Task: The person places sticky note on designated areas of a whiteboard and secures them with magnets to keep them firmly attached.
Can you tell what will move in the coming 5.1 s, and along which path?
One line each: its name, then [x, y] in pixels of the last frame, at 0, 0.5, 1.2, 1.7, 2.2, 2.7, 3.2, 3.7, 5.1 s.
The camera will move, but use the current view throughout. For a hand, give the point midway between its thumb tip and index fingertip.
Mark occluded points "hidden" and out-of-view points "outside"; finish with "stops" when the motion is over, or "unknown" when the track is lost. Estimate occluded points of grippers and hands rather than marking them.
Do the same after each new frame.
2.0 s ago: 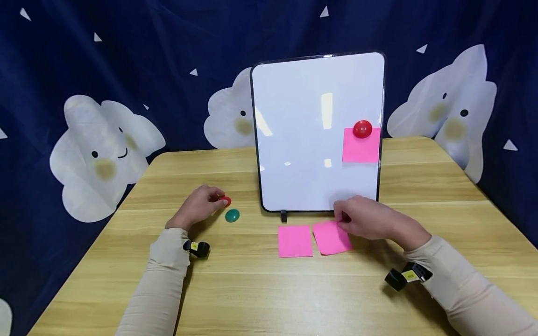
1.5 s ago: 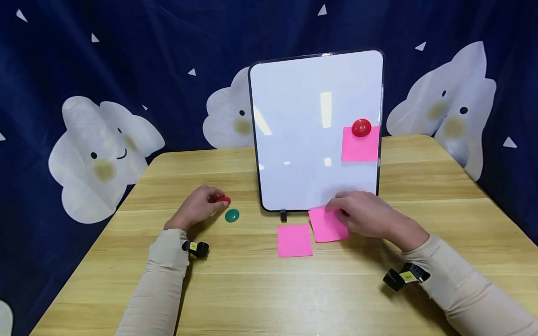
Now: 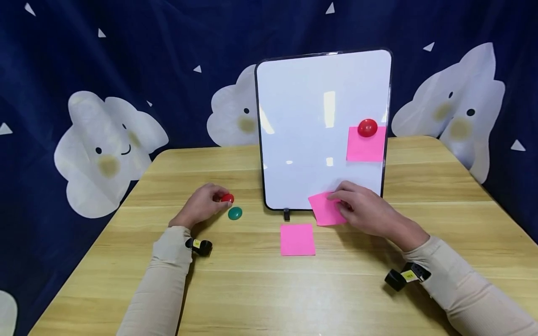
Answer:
pink sticky note: [328, 208] [328, 208] [328, 207] [329, 203] [329, 200] [329, 194] [328, 177] [330, 165] [330, 148]
right hand: [332, 206] [333, 205] [334, 203] [335, 199] [336, 196] [336, 189] [338, 172] [339, 160] [339, 146]

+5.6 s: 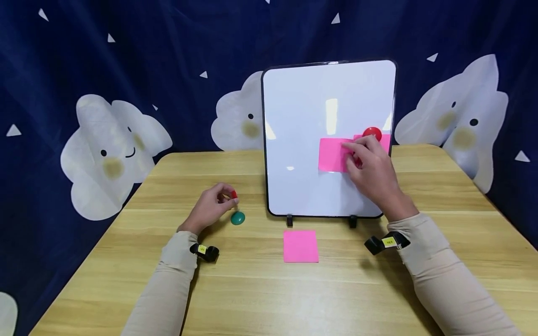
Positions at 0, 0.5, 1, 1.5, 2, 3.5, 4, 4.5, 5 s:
red round magnet: [234, 195] [234, 193] [236, 186] [241, 181] [248, 179] [300, 151] [310, 147] [319, 144] [325, 142]
left hand: [234, 197] [234, 196] [236, 188] [240, 183] [247, 181] [300, 154] [312, 149] [321, 145] [327, 143]

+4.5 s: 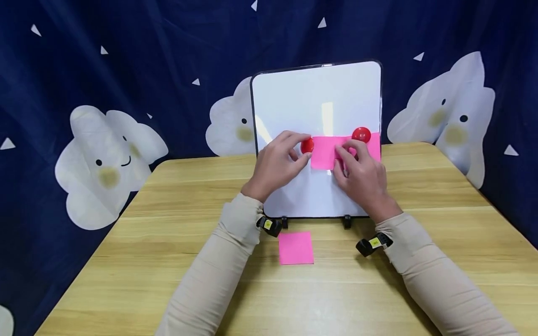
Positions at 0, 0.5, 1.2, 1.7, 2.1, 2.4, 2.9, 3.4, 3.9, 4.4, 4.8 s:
red round magnet: [308, 146] [313, 143] [324, 140] [328, 141] [329, 141] [329, 140] stops
left hand: [309, 146] [316, 144] [325, 142] [330, 143] [331, 143] [330, 143] [329, 142] [318, 148] [303, 171] [285, 190] [278, 196]
right hand: [336, 153] [334, 154] [335, 156] [334, 158] [334, 160] [335, 160] [334, 160] [334, 159] [328, 163] [315, 175] [303, 191]

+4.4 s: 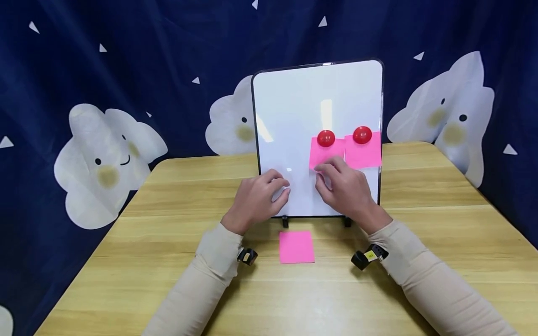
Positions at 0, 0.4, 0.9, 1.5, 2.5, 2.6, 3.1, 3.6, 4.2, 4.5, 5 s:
left hand: [286, 189] [279, 195] [267, 193] [251, 195] [238, 208] [238, 209] [237, 214] [235, 219] [234, 220] [234, 219] [235, 215]
right hand: [316, 174] [304, 190] [296, 210] [293, 221] [298, 235] [299, 237] [301, 242] [305, 242] [304, 240] stops

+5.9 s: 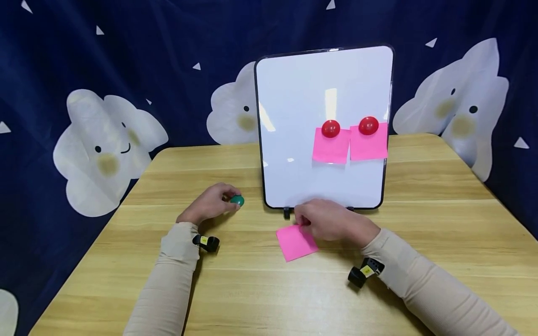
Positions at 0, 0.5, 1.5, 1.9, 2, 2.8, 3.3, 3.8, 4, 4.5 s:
pink sticky note: [297, 242] [294, 236] [298, 235] [298, 235] [298, 235] [298, 235] [298, 236] [296, 233] [293, 229] [291, 222]
right hand: [300, 227] [297, 223] [295, 221] [295, 220] [295, 220] [293, 221] [294, 222] [295, 221] [294, 218] [293, 214]

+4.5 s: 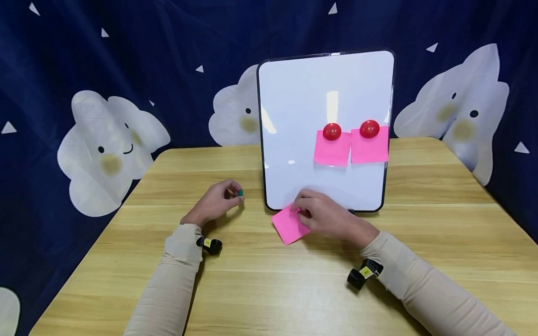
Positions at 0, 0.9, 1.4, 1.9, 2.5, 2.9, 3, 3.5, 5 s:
pink sticky note: [292, 224] [290, 213] [289, 207] [291, 202] [292, 194] [293, 191] [293, 191] [295, 185] [294, 154]
green round magnet: [240, 193] [241, 188] [242, 185] [242, 182] [241, 177] [242, 175] [242, 174] [244, 171] [250, 172]
left hand: [241, 196] [241, 189] [242, 188] [242, 182] [242, 178] [242, 175] [243, 174] [245, 171] [250, 174]
right hand: [294, 216] [293, 208] [294, 203] [297, 200] [298, 193] [299, 190] [299, 190] [302, 182] [301, 150]

